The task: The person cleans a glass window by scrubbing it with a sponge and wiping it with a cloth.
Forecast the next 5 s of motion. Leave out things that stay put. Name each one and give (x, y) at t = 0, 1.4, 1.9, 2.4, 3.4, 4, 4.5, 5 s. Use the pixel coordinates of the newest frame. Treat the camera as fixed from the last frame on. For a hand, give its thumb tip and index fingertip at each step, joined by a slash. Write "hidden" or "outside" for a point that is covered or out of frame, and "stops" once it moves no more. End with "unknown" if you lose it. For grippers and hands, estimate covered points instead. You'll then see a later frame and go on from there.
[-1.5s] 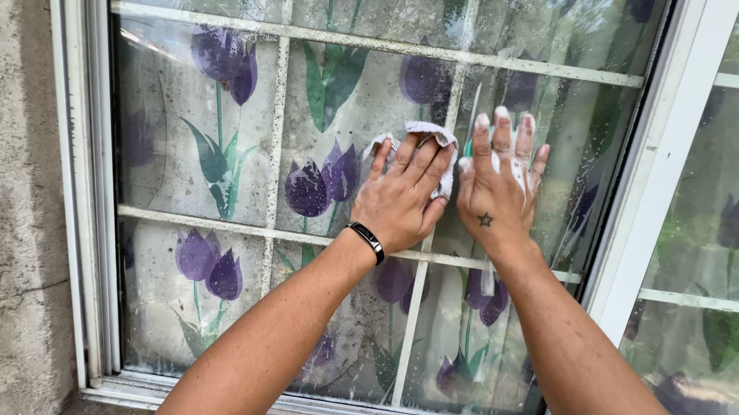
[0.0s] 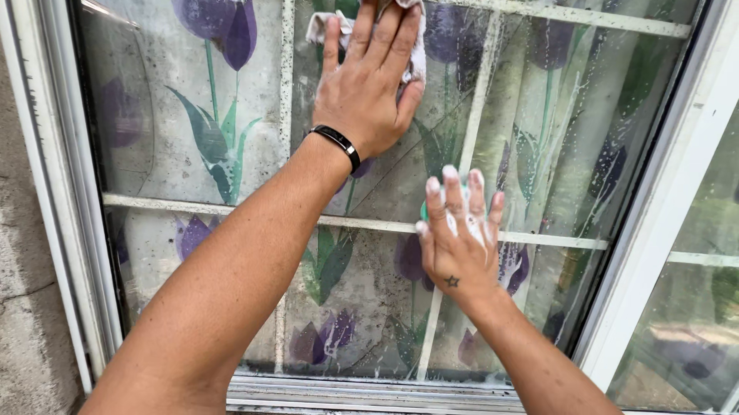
white cloth: (381, 35) (390, 44) (342, 93) (301, 177) (362, 64) (276, 188) outside (262, 87)
round green sponge: (445, 205) (376, 224) (411, 68) (404, 100) (392, 156) (378, 28) (351, 213) (335, 41)
left hand: (418, 84)/(416, 10) (391, 57)/(385, 40) (372, 148)/(371, 87) (331, 224)/(334, 170) (359, 87)/(356, 38) (303, 234)/(306, 180) outside (298, 157)/(293, 91)
right hand: (423, 227)/(432, 183) (357, 243)/(358, 203) (409, 88)/(416, 34) outside (381, 171)/(387, 126) (368, 43)/outside (327, 234)/(327, 190) (324, 64)/outside

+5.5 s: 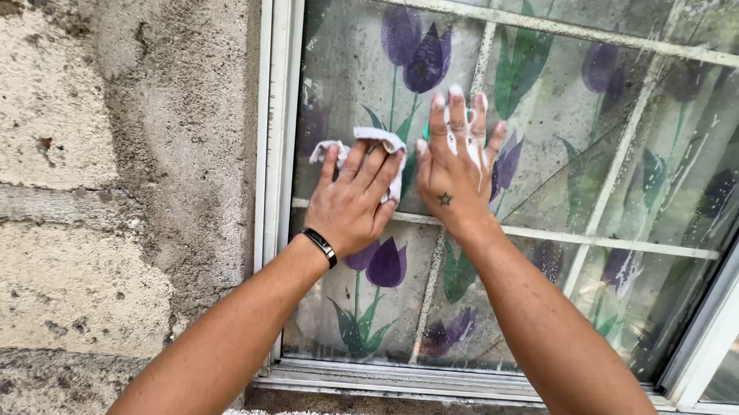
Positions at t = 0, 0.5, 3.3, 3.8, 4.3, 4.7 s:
white cloth: (369, 152) (373, 28) (401, 146) (434, 132) (479, 79) (523, 217)
round green sponge: (436, 131) (420, 236) (475, 163) (518, 126) (554, 265) (611, 120)
left hand: (393, 205)/(398, 155) (406, 65)/(404, 0) (431, 191)/(430, 141) (459, 184)/(463, 127) (514, 98)/(515, 40) (538, 262)/(553, 211)
right hand: (421, 146)/(437, 99) (402, 250)/(403, 211) (464, 179)/(474, 138) (499, 138)/(524, 95) (531, 282)/(541, 246) (593, 134)/(612, 86)

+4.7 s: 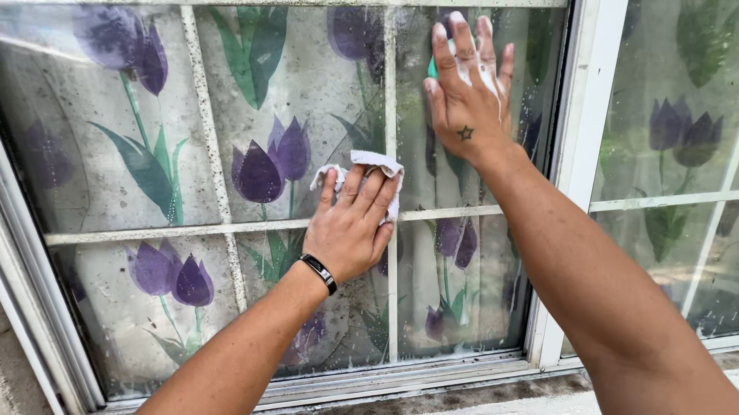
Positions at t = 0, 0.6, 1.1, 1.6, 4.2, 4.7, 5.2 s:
white cloth: (367, 178) (373, 41) (350, 131) (350, 156) (406, 118) (402, 78) (404, 139)
round green sponge: (446, 65) (437, 218) (442, 116) (428, 127) (432, 38) (423, 178) (424, 154)
left hand: (390, 222)/(393, 169) (408, 81)/(401, 9) (383, 180)/(375, 118) (376, 206)/(378, 149) (412, 114)/(399, 99) (394, 52)/(386, 52) (403, 138)/(392, 123)
right hand: (435, 81)/(438, 26) (420, 234)/(429, 193) (425, 131)/(434, 82) (412, 145)/(415, 100) (448, 53)/(449, 49) (418, 181)/(424, 176) unknown

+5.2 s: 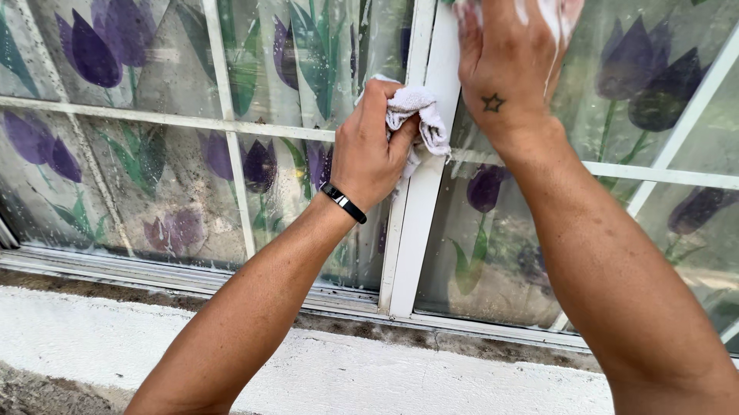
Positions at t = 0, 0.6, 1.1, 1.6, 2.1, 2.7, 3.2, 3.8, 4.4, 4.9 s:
white cloth: (412, 115) (394, 175) (410, 77) (386, 232) (405, 137) (413, 153) (413, 257) (444, 172) (473, 125) (548, 156)
round green sponge: (434, 140) (447, 99) (406, 248) (461, 111) (436, 229) (426, 267) (508, 127) (521, 209) (471, 309) (657, 118)
left hand: (413, 112)/(397, 91) (394, 172)/(381, 154) (403, 73)/(388, 42) (391, 230)/(384, 212) (402, 152)/(380, 94) (416, 175)/(409, 116) (426, 284)/(428, 236) (461, 211)/(468, 152) (469, 155)/(495, 88) (536, 205)/(578, 143)

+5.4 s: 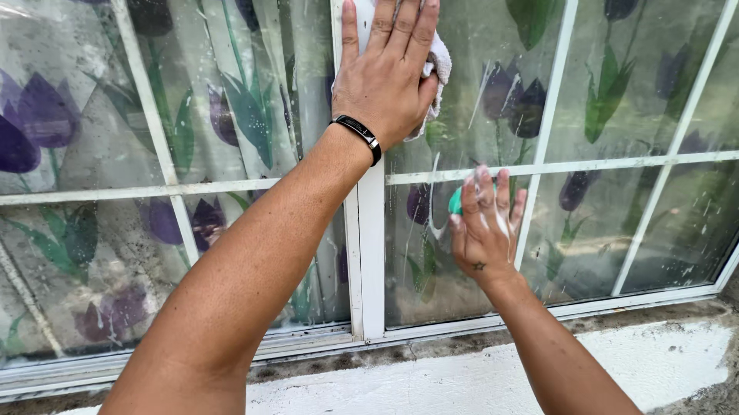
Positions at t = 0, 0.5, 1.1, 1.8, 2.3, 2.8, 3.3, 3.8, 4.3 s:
white cloth: (425, 69) (407, 138) (347, 36) (338, 11) (369, 163) (361, 105) (399, 139) (435, 244) (435, 253)
round green sponge: (462, 203) (462, 3) (403, 132) (404, 179) outside (421, 210) (460, 99) (464, 162) (460, 206)
left hand: (431, 75)/outside (419, 164)/(418, 93) (367, 78)/outside (345, 22)/outside (384, 198)/(380, 138) (377, 134)/(367, 69) (419, 185)/(404, 124) (432, 282)/(454, 235) (434, 288)/(454, 246)
right hand: (455, 217)/(466, 177) (451, 34)/outside (395, 153)/(397, 101) (388, 198)/(393, 152) outside (411, 229)/(410, 193) (458, 107)/(465, 65) (461, 233)/(466, 223) (449, 216)/(458, 214)

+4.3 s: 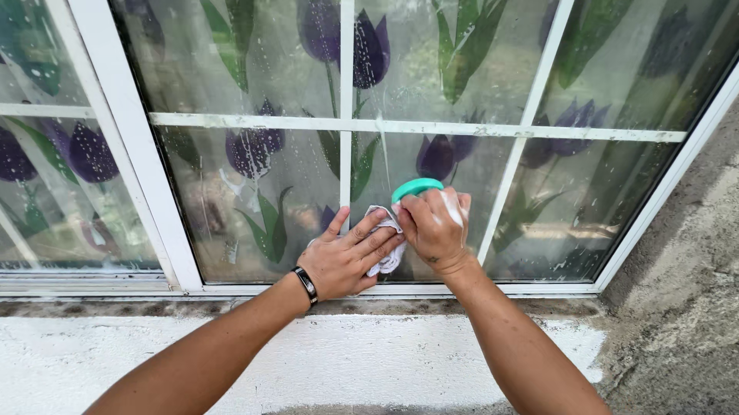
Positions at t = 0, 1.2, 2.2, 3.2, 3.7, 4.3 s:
white cloth: (383, 240) (410, 124) (444, 127) outside outside outside
round green sponge: (417, 193) (459, 222) (501, 99) outside outside outside
left hand: (379, 275)/(402, 235) (430, 166)/(424, 98) (446, 157)/(457, 90) outside outside outside
right hand: (399, 203)/(406, 203) (455, 234)/(456, 227) (500, 116)/(496, 103) outside outside outside

